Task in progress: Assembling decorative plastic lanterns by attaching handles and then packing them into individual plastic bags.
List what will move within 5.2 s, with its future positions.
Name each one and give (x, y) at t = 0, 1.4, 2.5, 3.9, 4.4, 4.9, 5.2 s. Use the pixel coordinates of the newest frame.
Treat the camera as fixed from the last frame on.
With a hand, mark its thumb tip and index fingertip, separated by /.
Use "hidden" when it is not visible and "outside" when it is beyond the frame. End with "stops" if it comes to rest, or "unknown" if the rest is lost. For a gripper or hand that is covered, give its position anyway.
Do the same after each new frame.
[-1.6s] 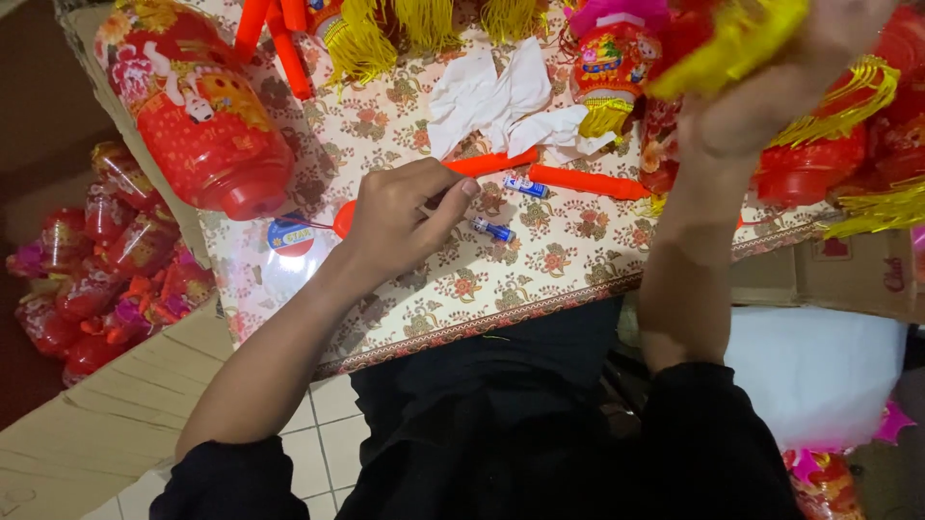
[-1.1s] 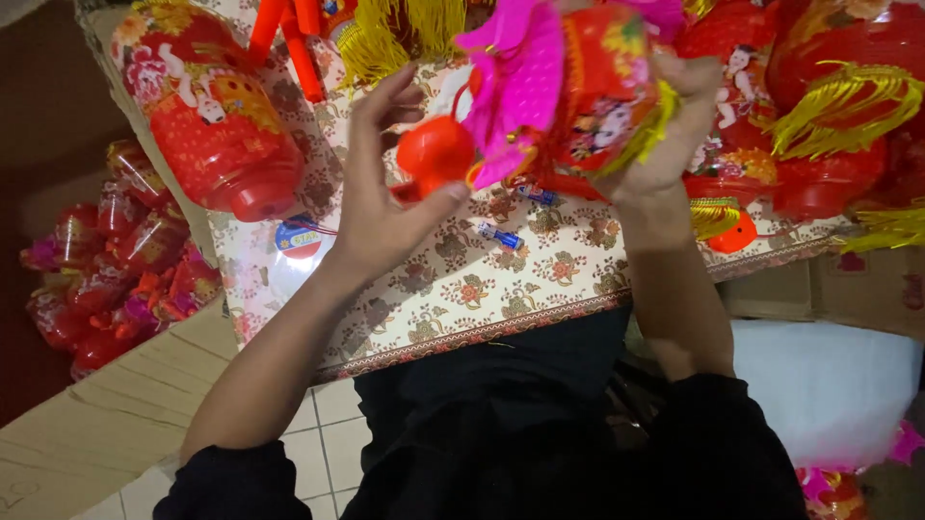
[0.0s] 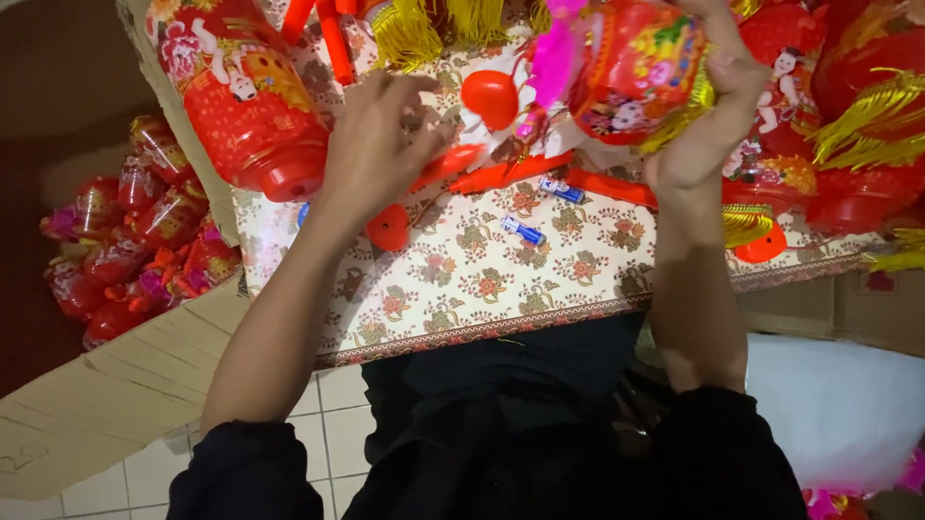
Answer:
small red lantern with pink top and yellow fringe: (629, 72) (565, 70) stops
red tubular lantern handle: (441, 170) (476, 155) (461, 168) (462, 170) (464, 178) (472, 194) (454, 167)
red handle cap with cord: hidden (514, 138) (522, 140) (508, 146) (503, 157) (496, 165) (505, 129)
left hand: (444, 129)/(434, 90) (484, 164)/(474, 121) (498, 164)/(469, 125) (471, 158)/(460, 159) (474, 161)/(454, 177) (478, 175)/(473, 218) (461, 163)/(471, 168)
right hand: (730, 51)/(665, 1) (520, 147)/(522, 118) (523, 155)/(516, 129) (495, 158)/(501, 131) (487, 167)/(501, 141) (481, 168)/(489, 162) (495, 140)/(502, 110)

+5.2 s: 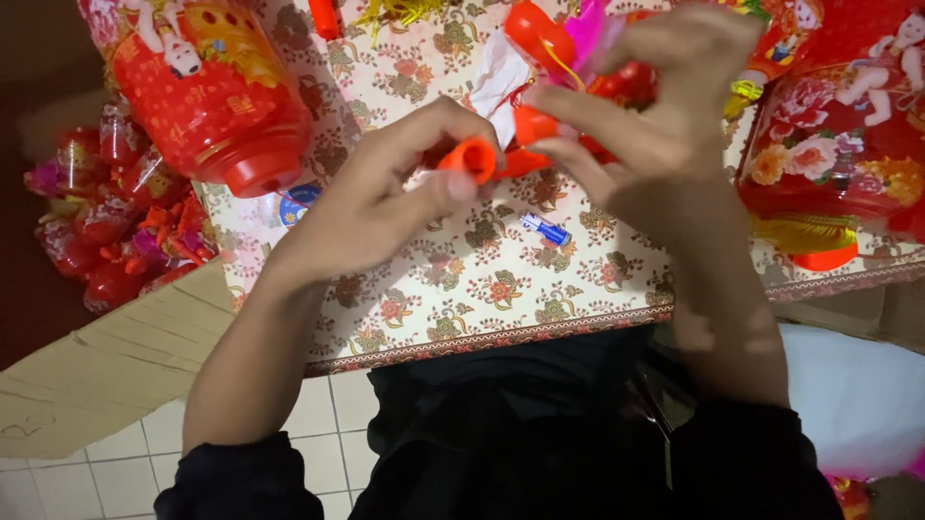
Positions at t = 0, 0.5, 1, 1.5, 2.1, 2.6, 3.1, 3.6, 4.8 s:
red tubular lantern handle: (465, 163) (465, 154) (455, 206) (478, 230) (484, 215) (479, 181) (490, 197) (496, 195) (506, 204)
red handle cap with cord: (533, 126) (510, 121) (490, 117) stops
blue and white battery: (545, 228) (545, 228) (545, 223) (578, 187) (633, 208) (547, 185) hidden hidden hidden
left hand: (475, 184)/(487, 180) (453, 170)/(504, 129) (503, 257)/(508, 175) (498, 206)/(535, 177) (509, 194)/(538, 165) (508, 176)/(525, 127) (517, 199)/(537, 142) (512, 203)/(545, 183) (534, 217)/(549, 171)
right hand: (518, 136)/(530, 97) (522, 100)/(516, 84) (531, 243)/(542, 223) (584, 204)/(577, 162) (649, 238)/(646, 191) (535, 196)/(568, 172) (512, 199)/(520, 192) (600, 146)/(622, 172) (525, 205)/(540, 194)

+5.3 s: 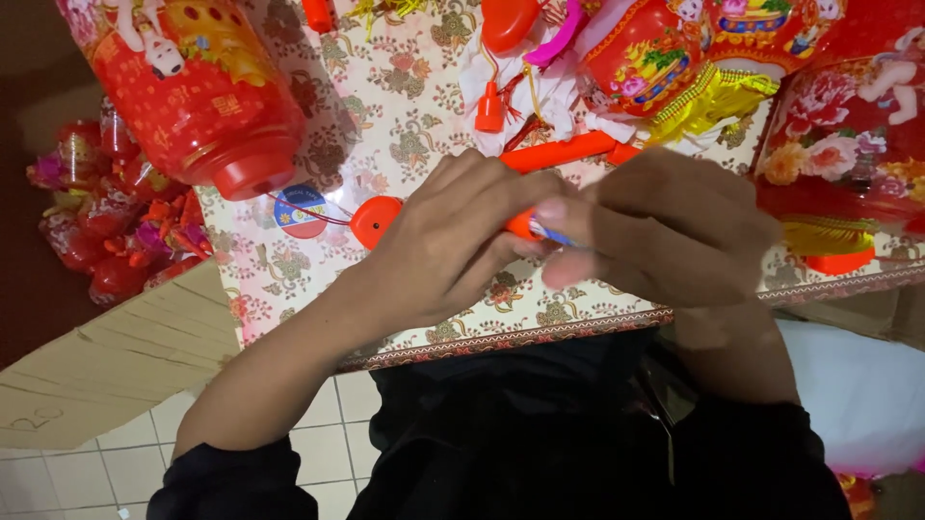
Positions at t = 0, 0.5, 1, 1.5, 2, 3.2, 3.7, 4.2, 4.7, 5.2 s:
small red lantern with pink top and yellow fringe: (639, 58) (639, 58) (639, 58) (655, 58) hidden (601, 36) stops
red tubular lantern handle: (513, 222) (463, 233) (385, 172) (463, 171) (452, 145) (465, 166) (462, 164) (472, 167) (469, 154) (469, 141)
red handle cap with cord: (490, 111) (490, 111) (490, 111) (495, 119) hidden (519, 154) (529, 155) (545, 152) (554, 133) (554, 131)
blue and white battery: (551, 231) (472, 235) (477, 197) (481, 167) (475, 136) hidden hidden hidden hidden hidden
crumpled white tissue: (520, 90) (520, 90) (520, 90) (482, 89) (465, 61) stops
left hand: (534, 243)/(558, 194) (494, 225)/(490, 247) (401, 158)/(425, 193) (493, 182)/(457, 184) (475, 153)/(479, 129) (507, 191)/(476, 134) (506, 180)/(490, 116) (507, 188)/(478, 147) (487, 162)/(473, 119) (475, 142)/(471, 105)
right hand: (527, 265)/(549, 216) (725, 146)/(676, 130) (591, 113)/(555, 117) (532, 85)/(519, 86) unknown

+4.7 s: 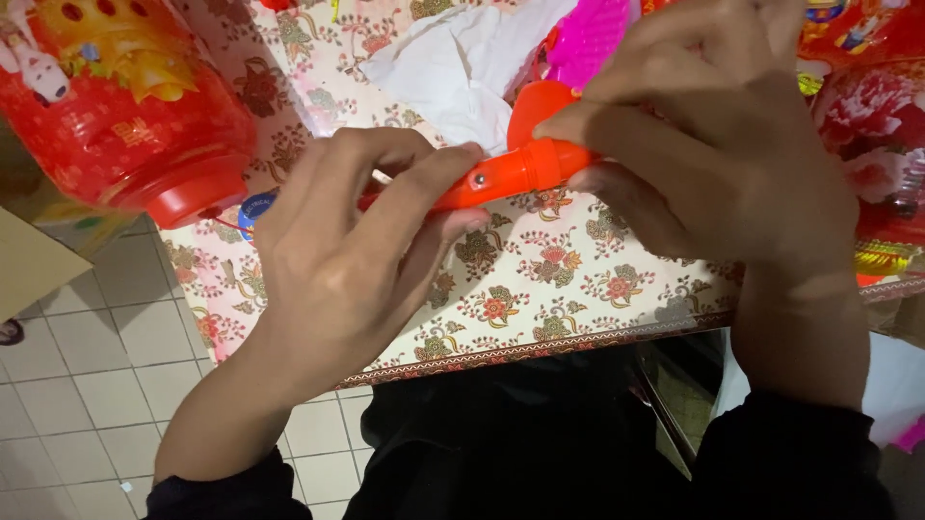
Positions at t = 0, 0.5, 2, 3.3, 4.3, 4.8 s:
small red lantern with pink top and yellow fringe: (622, 40) (622, 40) (622, 40) (622, 40) (590, 81) (607, 66)
red tubular lantern handle: (460, 188) (459, 174) (477, 169) (465, 182) (350, 174) (358, 179)
red handle cap with cord: (561, 160) (565, 157) (571, 154) (587, 168) (351, 80) (367, 102)
left hand: (481, 201)/(463, 148) (467, 182)/(461, 135) (473, 193)/(464, 117) (472, 195)/(429, 158) (353, 198)/(398, 131) (343, 196)/(421, 148)
right hand: (575, 175)/(569, 137) (582, 174)/(573, 126) (574, 146)/(561, 110) (599, 174)/(554, 89) (630, 88)/outside (683, 71)/outside

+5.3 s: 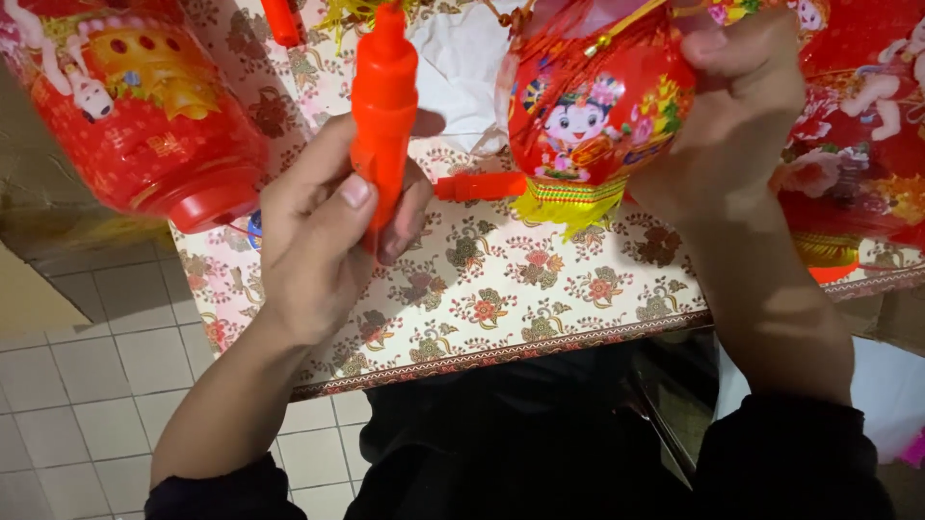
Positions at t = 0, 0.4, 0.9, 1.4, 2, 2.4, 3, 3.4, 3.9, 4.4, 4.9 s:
small red lantern with pink top and yellow fringe: (596, 98) (600, 101) (594, 97) (585, 98) (595, 99) (591, 101) (621, 61) (592, 78) (602, 75) (598, 58) (598, 58)
red tubular lantern handle: (379, 166) (383, 174) (381, 169) (390, 182) (384, 179) (379, 174) (362, 142) (401, 165) (422, 182) (416, 177) (441, 195)
red handle cap with cord: (386, 58) (406, 74) (387, 74) (417, 100) (408, 101) (395, 106) (428, 95) (468, 155) (499, 176) (497, 175) (512, 179)
left hand: (369, 179)/(423, 125) (371, 190)/(429, 138) (366, 177)/(432, 145) (378, 209)/(427, 171) (364, 182)/(417, 141) (367, 176)/(413, 143) (399, 135)/(378, 89) (395, 154)/(414, 137) (440, 153)/(427, 152) (412, 143)/(425, 150) (471, 210)/(440, 171)
right hand: (664, 70)/(704, 72) (693, 53)/(717, 62) (697, 48)/(690, 27) (643, 84)/(680, 95) (667, 92)/(699, 92) (634, 101)/(686, 96) (596, 70)/outside (546, 105)/outside (563, 88)/outside (477, 210)/(493, 143) (513, 164)/(506, 156)

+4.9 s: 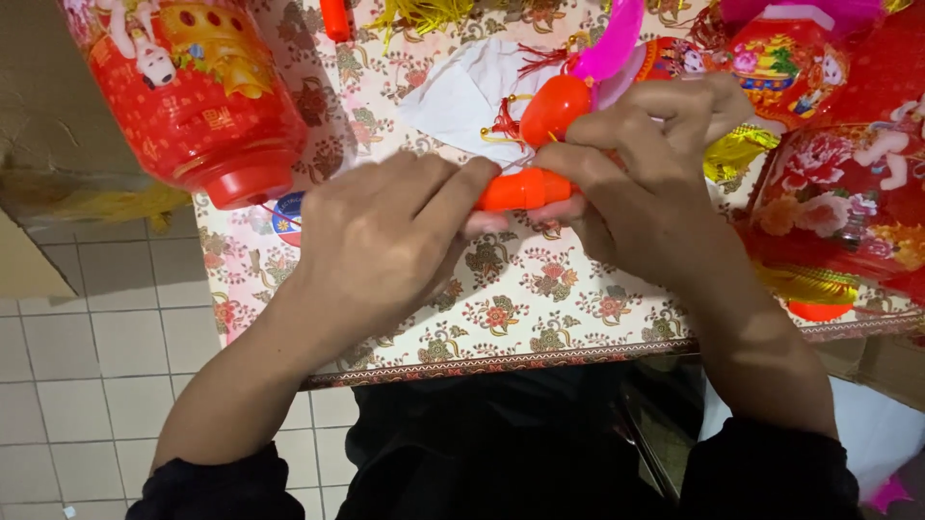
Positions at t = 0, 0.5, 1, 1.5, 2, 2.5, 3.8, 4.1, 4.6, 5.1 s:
red tubular lantern handle: (480, 195) (473, 199) (488, 199) (458, 189) (471, 181) (459, 182) (468, 173) (444, 130) (454, 149) (467, 169)
red handle cap with cord: (546, 188) (550, 196) (542, 198) (540, 191) (530, 177) (525, 172) hidden hidden (535, 188) (535, 188)
blue and white battery: hidden hidden hidden hidden hidden hidden (522, 177) (582, 181) (529, 270) hidden
left hand: (513, 211)/(485, 171) (518, 211)/(493, 172) (528, 201)/(493, 177) (519, 185)/(495, 171) (515, 188)/(503, 161) (504, 173)/(498, 163) (508, 187)/(506, 152) (463, 133)/(464, 101) (486, 161)/(479, 131) (474, 164)/(489, 150)
right hand: (549, 174)/(543, 165) (546, 206)/(549, 178) (507, 221)/(528, 177) (508, 217)/(530, 165) (508, 189)/(529, 138) (494, 190)/(511, 130) (507, 186)/(522, 155) (616, 184)/(615, 156) (545, 273)/(554, 265) (577, 236)/(540, 242)

